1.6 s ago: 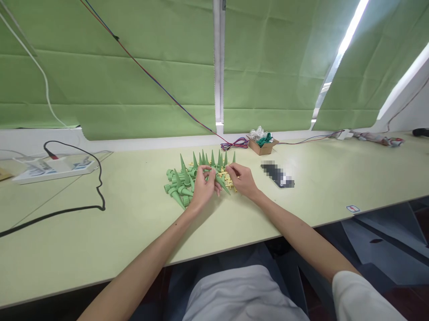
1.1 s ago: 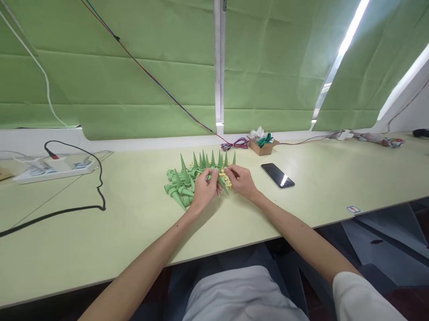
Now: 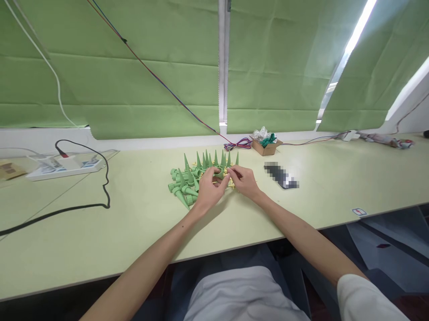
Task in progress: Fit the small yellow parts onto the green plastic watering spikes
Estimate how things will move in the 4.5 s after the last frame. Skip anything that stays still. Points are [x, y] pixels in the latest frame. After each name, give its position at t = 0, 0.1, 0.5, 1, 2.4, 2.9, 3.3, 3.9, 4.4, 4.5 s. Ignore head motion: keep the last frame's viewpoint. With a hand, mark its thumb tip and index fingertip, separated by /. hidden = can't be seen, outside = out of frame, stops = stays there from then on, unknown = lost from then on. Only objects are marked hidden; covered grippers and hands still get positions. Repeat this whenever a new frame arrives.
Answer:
green plastic watering spike: [219, 179] [218, 179] [219, 178] [217, 178] [216, 178] [212, 176] [212, 176] [218, 167] [223, 164] [224, 165]
left hand: [231, 175]/[222, 176] [230, 175]/[222, 176] [229, 174]/[222, 177] [226, 172]/[220, 177] [225, 174]/[219, 183] [222, 170]/[215, 169] [222, 169]/[220, 178] [224, 170]/[220, 176] [226, 173]/[223, 172] [226, 173]/[224, 171]
right hand: [228, 170]/[229, 177] [228, 170]/[230, 177] [228, 169]/[230, 178] [227, 170]/[228, 177] [226, 175]/[237, 182] [228, 170]/[232, 179] [227, 171]/[229, 177] [227, 171]/[232, 179] [229, 169]/[235, 182] [229, 169]/[236, 182]

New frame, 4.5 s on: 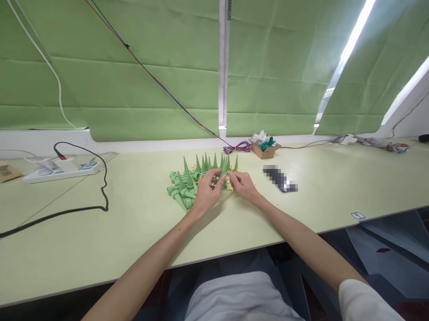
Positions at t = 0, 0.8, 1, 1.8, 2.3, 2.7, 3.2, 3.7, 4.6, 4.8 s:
green plastic watering spike: [224, 169] [222, 177] [220, 175] [223, 176] [224, 176] [224, 176] [225, 175] [226, 174] [227, 177] [229, 180]
left hand: [226, 177]/[223, 174] [219, 171]/[222, 184] [218, 170]/[224, 190] [226, 176]/[228, 189] [231, 184]/[225, 184] [228, 184]/[223, 182] [233, 183]/[226, 177] [223, 172]/[223, 182] [224, 173]/[230, 187] [227, 175]/[229, 187]

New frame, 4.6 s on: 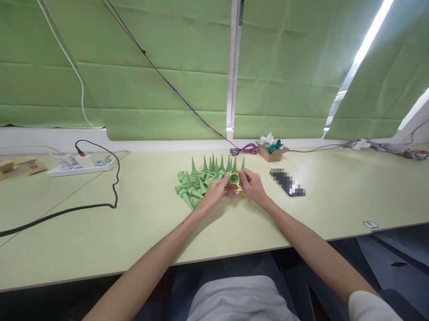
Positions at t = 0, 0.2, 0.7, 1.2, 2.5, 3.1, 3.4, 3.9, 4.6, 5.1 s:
left hand: [231, 173]/[236, 188] [234, 176]/[235, 188] [239, 182]/[235, 186] [238, 186]/[233, 186] [238, 180]/[235, 188] [236, 184]/[232, 187] [233, 180]/[232, 183] [227, 170]/[232, 191] [235, 177]/[235, 191] [240, 187]/[235, 191]

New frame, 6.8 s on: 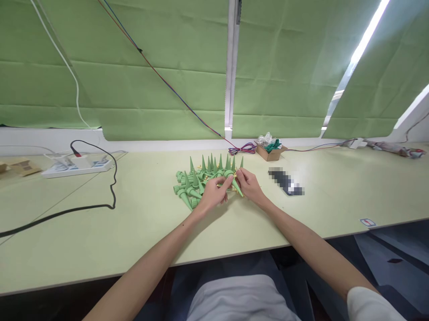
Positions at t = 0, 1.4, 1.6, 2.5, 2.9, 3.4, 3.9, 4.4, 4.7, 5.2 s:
green plastic watering spike: [235, 184] [231, 176] [232, 176] [232, 179] [233, 181] [230, 183] [230, 179] [233, 181] [237, 184] [232, 179]
left hand: [234, 176]/[231, 190] [233, 181]/[227, 181] [231, 177]/[228, 185] [236, 180]/[231, 188] [238, 189]/[234, 188] [233, 186]/[237, 183] [232, 184]/[232, 176] [233, 175]/[231, 188] [237, 179]/[232, 188] [237, 183]/[229, 183]

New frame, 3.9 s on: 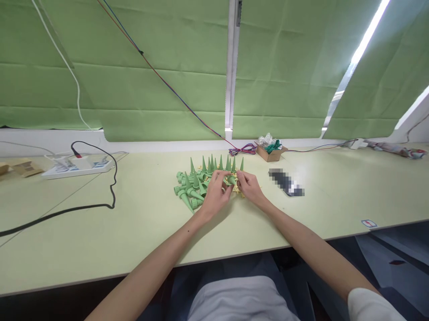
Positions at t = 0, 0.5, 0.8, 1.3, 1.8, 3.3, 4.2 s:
left hand: [233, 185]/[233, 177] [234, 176]/[231, 188] [237, 180]/[232, 189] [237, 184]/[229, 183] [235, 185]/[233, 181] [233, 174]/[234, 183] [236, 185]/[234, 180]

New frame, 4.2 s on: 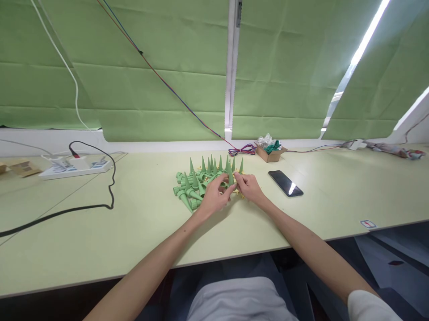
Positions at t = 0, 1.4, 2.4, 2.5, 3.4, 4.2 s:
green plastic watering spike: [231, 177] [235, 186] stops
left hand: [235, 185]/[234, 181] [235, 177]/[234, 189] [237, 186]/[231, 180] [237, 187]/[232, 180] [229, 174]/[231, 188] [233, 177]/[236, 188]

